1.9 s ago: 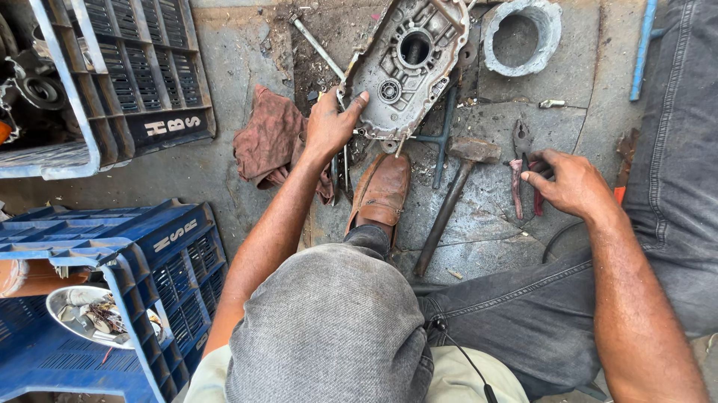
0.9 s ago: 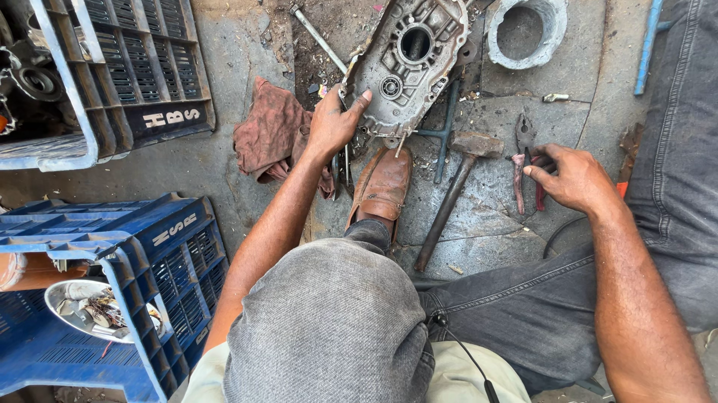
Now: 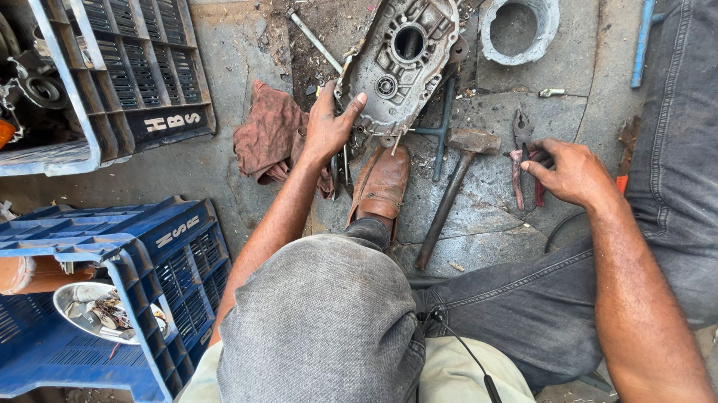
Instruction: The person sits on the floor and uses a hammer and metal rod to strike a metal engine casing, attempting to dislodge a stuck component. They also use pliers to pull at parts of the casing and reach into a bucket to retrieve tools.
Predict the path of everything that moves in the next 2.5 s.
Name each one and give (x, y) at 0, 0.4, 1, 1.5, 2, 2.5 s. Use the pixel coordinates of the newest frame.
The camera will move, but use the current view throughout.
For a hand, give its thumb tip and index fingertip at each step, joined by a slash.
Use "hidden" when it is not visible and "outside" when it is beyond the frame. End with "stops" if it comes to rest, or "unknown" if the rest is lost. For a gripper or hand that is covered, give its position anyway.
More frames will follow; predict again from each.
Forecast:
grey metal engine casing: (399, 59) (400, 58) (403, 59) (401, 63) (403, 55) (415, 77)
left hand: (364, 97)/(335, 81) (364, 100)/(334, 82) (365, 100)/(341, 85) (364, 100)/(343, 85) (344, 84)/(328, 70) outside
right hand: (524, 167)/(533, 149) (526, 167)/(534, 148) (525, 166)/(536, 147) (526, 166)/(535, 146) (526, 161)/(538, 143) (521, 153)/(537, 128)

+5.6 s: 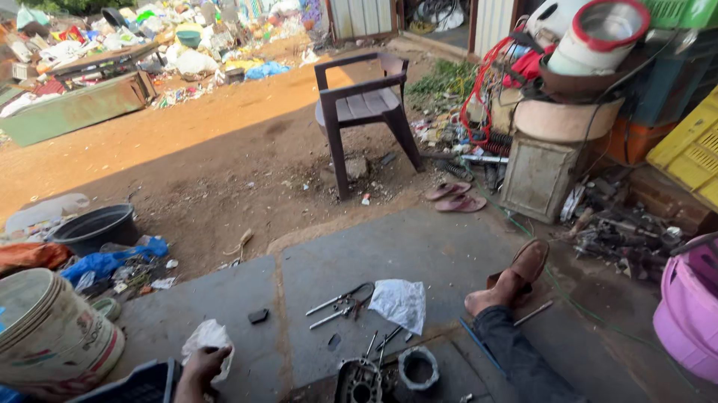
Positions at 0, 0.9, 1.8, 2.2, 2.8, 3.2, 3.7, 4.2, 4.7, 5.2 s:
grey metal engine casing: (360, 384) (360, 384) (360, 384) (360, 384) outside outside outside stops
white plastic bag: (209, 343) outside outside outside outside outside outside outside outside outside
clear bluish plastic bag: (398, 303) (398, 303) outside outside outside outside outside outside outside outside
left hand: (249, 347)/(239, 357) outside outside unknown

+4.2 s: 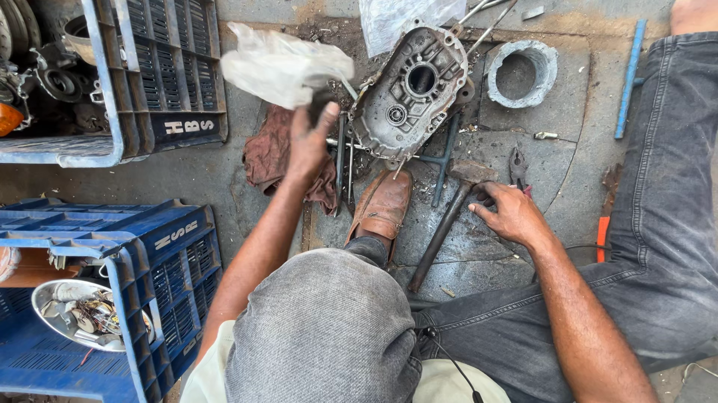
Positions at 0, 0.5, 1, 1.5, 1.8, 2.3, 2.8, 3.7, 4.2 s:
white plastic bag: (280, 69) (230, 85) (230, 85) (239, 152) (80, 163) outside outside (24, 179) (24, 179)
clear bluish plastic bag: (402, 19) (402, 19) (327, 22) (203, 124) outside outside outside (23, 211) (23, 211)
left hand: (333, 110)/(308, 97) (346, 40)/(343, 33) (326, 55)/(301, 18) (223, 195)/(207, 174) outside outside outside (90, 177)/(57, 179) (323, 177)/(335, 144)
right hand: (471, 208)/(481, 190) (471, 212)/(481, 194) (472, 207)/(482, 188) (468, 202)/(476, 176) (469, 199)/(479, 179) (471, 198)/(481, 175) (475, 195)/(482, 175) (467, 209)/(477, 192) (464, 207)/(476, 191)

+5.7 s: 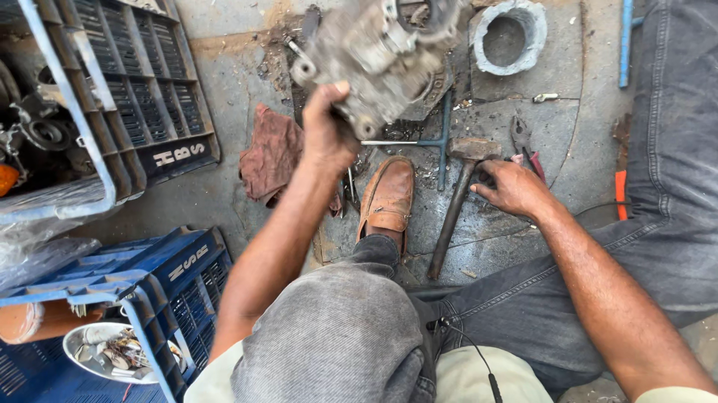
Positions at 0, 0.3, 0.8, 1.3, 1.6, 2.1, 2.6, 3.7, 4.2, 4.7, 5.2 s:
grey metal engine casing: (379, 56) (396, 73) (385, 77) (440, 82) (439, 85) (419, 86) stops
reddish-brown rag: (273, 154) (273, 154) (273, 154) (273, 154) (273, 154) (273, 154) (273, 154) (276, 158) (243, 164) stops
thick steel chisel rod: hidden hidden hidden hidden hidden hidden hidden (332, 187) (332, 187) (332, 166) (329, 189)
left hand: (344, 87)/(348, 72) (361, 109)/(368, 98) (349, 116)/(345, 114) (427, 158)/(418, 157) (418, 155)/(389, 133) (395, 145)/(372, 114) (370, 129)/(353, 97) (243, 166)/(244, 164) (315, 192)/(312, 177) (320, 182)/(317, 171) (318, 196)/(307, 182)
right hand: (474, 189)/(481, 169) (473, 187)/(481, 166) (473, 188)/(481, 168) (475, 188)/(483, 167) (477, 165)/(485, 146) (425, 181)/(445, 146) (399, 181)/(418, 148) (454, 197)/(461, 174) (457, 194)/(464, 171) stops

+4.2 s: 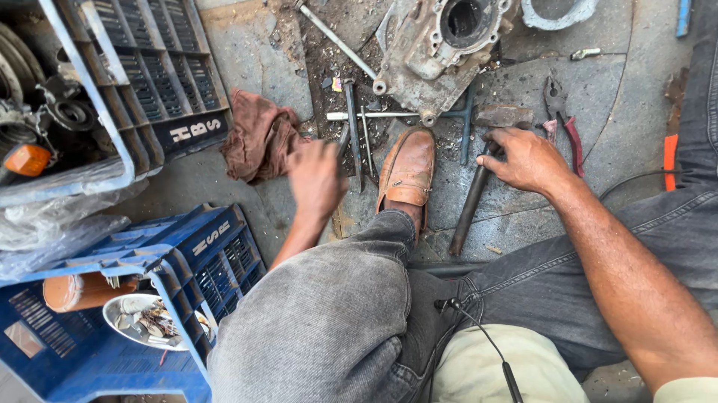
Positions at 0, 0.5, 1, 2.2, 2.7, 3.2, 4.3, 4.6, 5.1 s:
grey metal engine casing: (440, 50) (440, 50) (440, 50) (440, 50) (440, 50) (440, 50) (440, 50) (440, 50) (393, 27)
thick steel chisel rod: (342, 143) (342, 135) (334, 156) (397, 65) (395, 70) (399, 90) (394, 94) (385, 100) (350, 67)
metal-handled hammer: (480, 177) (480, 177) (480, 177) (481, 169) (483, 156) (416, 177) (409, 186) (449, 191) (374, 146)
left hand: (331, 165)/(327, 149) (338, 156)/(334, 144) (335, 170)/(323, 155) (425, 75)/(418, 54) (427, 78)/(432, 59) (460, 73)/(435, 82) (448, 81)/(438, 76) (444, 87)/(438, 75) (425, 58)/(413, 62)
right hand: (480, 164)/(489, 139) (480, 162)/(490, 139) (481, 161)/(492, 138) (474, 166)/(494, 172) (488, 134)/(488, 137) (518, 162)/(523, 129) (544, 146)/(528, 153) (502, 139)/(509, 149) (455, 128)/(463, 134)

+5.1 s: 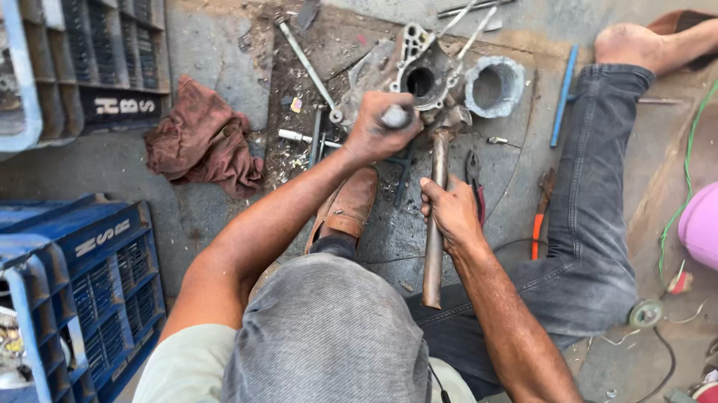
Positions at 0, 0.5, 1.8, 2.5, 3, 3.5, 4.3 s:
grey metal engine casing: (404, 90) (413, 102) (413, 102) (418, 109) (415, 93) (414, 104) (411, 106)
thick steel chisel rod: (395, 116) (387, 113) (391, 116) (319, 114) (327, 113) (345, 125) (343, 114)
metal-handled hammer: (439, 190) (446, 206) (450, 208) (445, 195) (441, 185) stops
left hand: (417, 121)/(407, 121) (412, 113)/(404, 109) (414, 119)/(404, 117) (352, 105)/(336, 103) (364, 107)/(348, 121) (375, 119)/(356, 131) (382, 107)/(364, 123)
right hand: (423, 183)/(427, 189) (431, 199)/(433, 204) (438, 216)/(437, 211) (427, 186)/(433, 192) stops

